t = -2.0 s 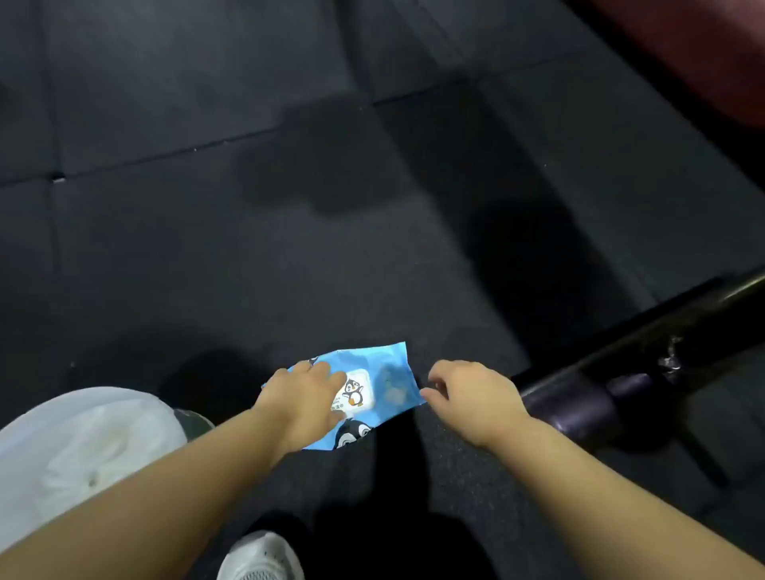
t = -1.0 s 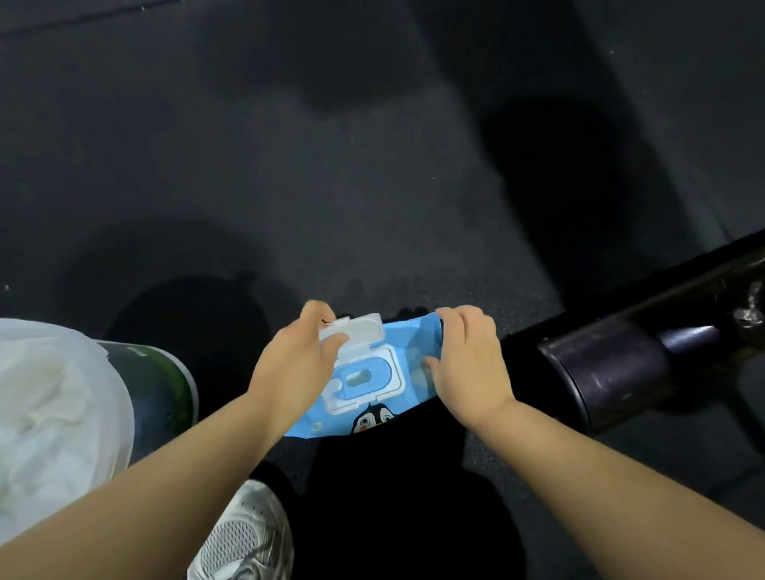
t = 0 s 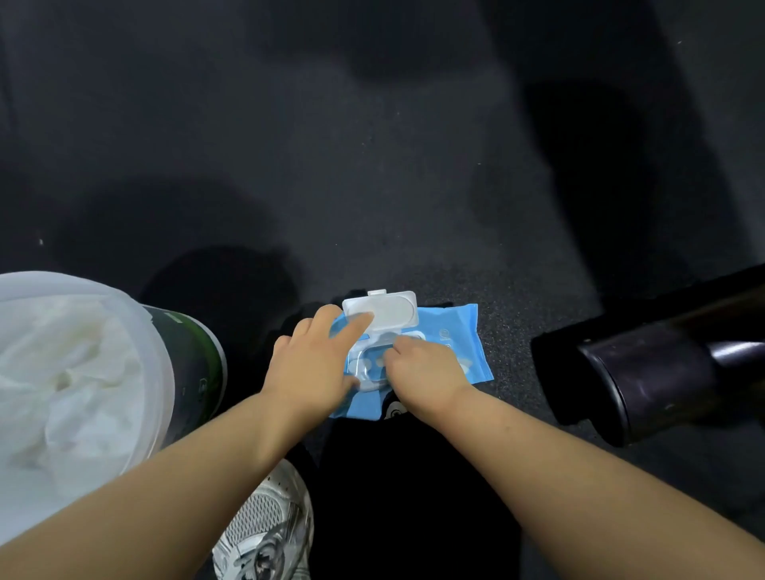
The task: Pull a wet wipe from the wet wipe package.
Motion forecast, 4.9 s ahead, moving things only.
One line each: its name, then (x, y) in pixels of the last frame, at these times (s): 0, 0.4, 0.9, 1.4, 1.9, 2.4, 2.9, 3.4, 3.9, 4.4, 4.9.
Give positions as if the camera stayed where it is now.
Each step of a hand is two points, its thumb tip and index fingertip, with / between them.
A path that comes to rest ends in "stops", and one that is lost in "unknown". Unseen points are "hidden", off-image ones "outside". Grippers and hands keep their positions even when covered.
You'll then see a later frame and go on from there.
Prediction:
blue wet wipe package: (391, 361) (394, 361) (399, 364) (400, 363) (401, 357) (397, 342) (400, 344) (398, 340) (393, 335) stops
white wet wipe: hidden hidden hidden (395, 366) (415, 348) (443, 318) (495, 366) (514, 360) (512, 371) hidden hidden
left hand: (363, 371)/(371, 305) (363, 368)/(368, 301) (368, 369)/(369, 301) (377, 372)/(375, 301) (380, 363)/(382, 295) (375, 346)/(376, 282) (387, 322)/(374, 267) (402, 405)/(410, 348) (394, 398)/(381, 381) unknown
right hand: (395, 362)/(388, 351) (388, 351)/(392, 351) (385, 360)/(398, 362) (396, 368)/(407, 372) (414, 350)/(427, 344) (478, 280)/(489, 292) (467, 312)/(471, 313) (493, 304)/(494, 309) (504, 333)/(498, 320) unknown

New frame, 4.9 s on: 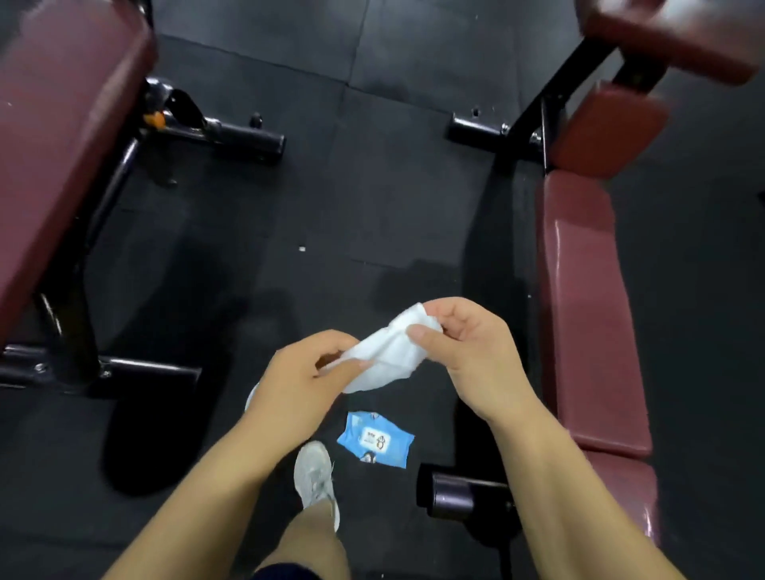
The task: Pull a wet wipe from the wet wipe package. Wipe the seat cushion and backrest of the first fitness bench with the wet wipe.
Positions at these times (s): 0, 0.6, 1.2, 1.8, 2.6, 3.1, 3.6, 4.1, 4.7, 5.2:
white wet wipe: (385, 353) (246, 145) outside outside outside outside (74, 9) (30, 16) (69, 13) outside
left hand: (365, 362)/(372, 367) (225, 145)/(204, 137) outside outside outside outside/(31, 4) (29, 36)/(14, 35) (42, 60)/(23, 52) (37, 37)/(22, 35) (63, 63)/(40, 52)
right hand: (409, 335)/(413, 318) (279, 99)/(247, 78) outside outside outside outside (82, 12)/(69, 13) (29, 24)/(31, 29) (61, 3)/(67, 18) outside

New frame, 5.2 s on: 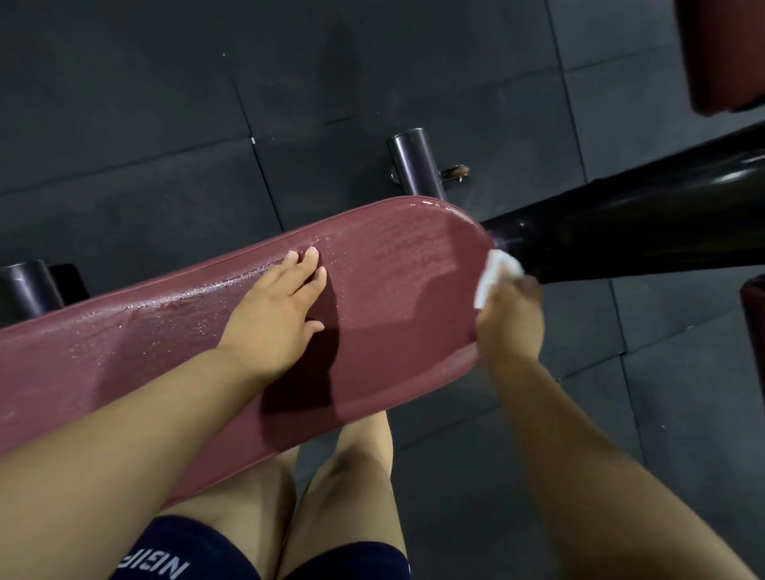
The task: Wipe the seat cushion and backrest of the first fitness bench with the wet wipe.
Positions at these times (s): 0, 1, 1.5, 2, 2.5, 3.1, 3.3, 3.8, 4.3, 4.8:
white wet wipe: (496, 276) (469, 341) (397, 378) (319, 418) (244, 424) (244, 354) (382, 257) (324, 228) (271, 242) (177, 321)
left hand: (316, 328)/(318, 270) (321, 336)/(318, 287) (281, 404)/(266, 348) (232, 386)/(221, 341) (186, 387)/(185, 334) (155, 374)/(140, 321) (158, 375)/(144, 322) (161, 374)/(146, 321) (105, 388)/(75, 335) (94, 393)/(63, 333)
right hand: (500, 275)/(493, 264) (464, 337)/(471, 348) unknown

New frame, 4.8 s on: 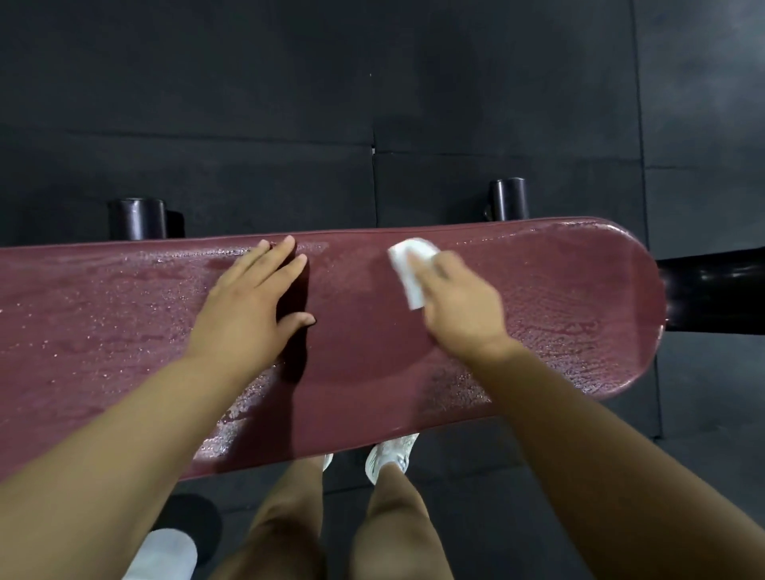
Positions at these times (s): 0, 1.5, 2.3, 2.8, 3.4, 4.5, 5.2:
white wet wipe: (412, 268) (364, 422) (413, 395) (340, 367) (359, 297) (312, 230) (288, 236)
left hand: (310, 316)/(301, 252) (281, 396)/(288, 345) (142, 426)/(158, 363) (146, 416)/(165, 358) (129, 340)/(120, 278) (124, 333)/(122, 270) outside
right hand: (416, 285)/(396, 254) (384, 455)/(354, 408) (412, 405)/(421, 370) (343, 387)/(345, 341) (365, 318)/(376, 270) (315, 236)/(311, 217) (276, 246)/(290, 229)

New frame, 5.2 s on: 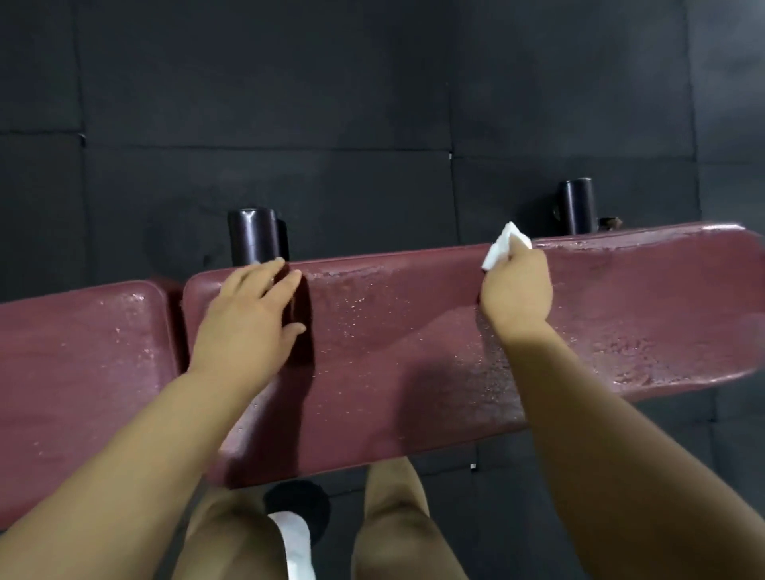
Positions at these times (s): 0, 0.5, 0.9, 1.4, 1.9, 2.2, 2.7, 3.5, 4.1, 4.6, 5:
white wet wipe: (506, 246) (478, 284) (371, 339) (356, 395) (374, 420) (539, 378) (465, 419) (353, 430) (286, 371) (299, 336) (382, 286)
left hand: (297, 328)/(290, 271) (278, 336)/(275, 267) (280, 336)/(278, 270) (289, 348)/(288, 288) (343, 413)/(338, 347) (343, 417)/(338, 350) (328, 419)/(337, 356) (194, 432)/(226, 390) (183, 392)/(193, 313) (182, 395)/(193, 318) (161, 381)/(146, 302)
right hand: (502, 256)/(500, 241) (471, 309)/(492, 271) (377, 371)/(369, 327) (375, 421)/(355, 380) (382, 468)/(371, 402) (540, 398)/(554, 360) (465, 434)/(476, 387) (328, 445)/(348, 406) (266, 386)/(296, 360) (296, 360)/(317, 316) (375, 304)/(398, 268)

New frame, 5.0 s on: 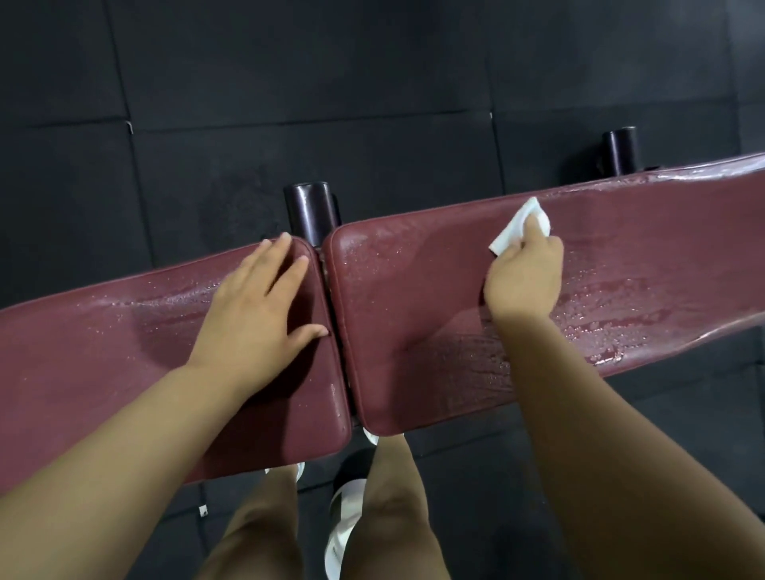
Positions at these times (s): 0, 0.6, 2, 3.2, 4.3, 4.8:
white wet wipe: (520, 226) (460, 203) (350, 367) (318, 249) (304, 388) (286, 431)
left hand: (321, 334)/(296, 258) (296, 324)/(273, 256) (223, 376)/(198, 302) (209, 369)/(157, 286) (194, 423)/(191, 348) (189, 426)/(191, 349)
right hand: (516, 244)/(534, 207) (462, 225)/(458, 187) (348, 389)/(344, 361) (328, 253)/(318, 243) (309, 396)/(319, 369) (295, 442)/(310, 412)

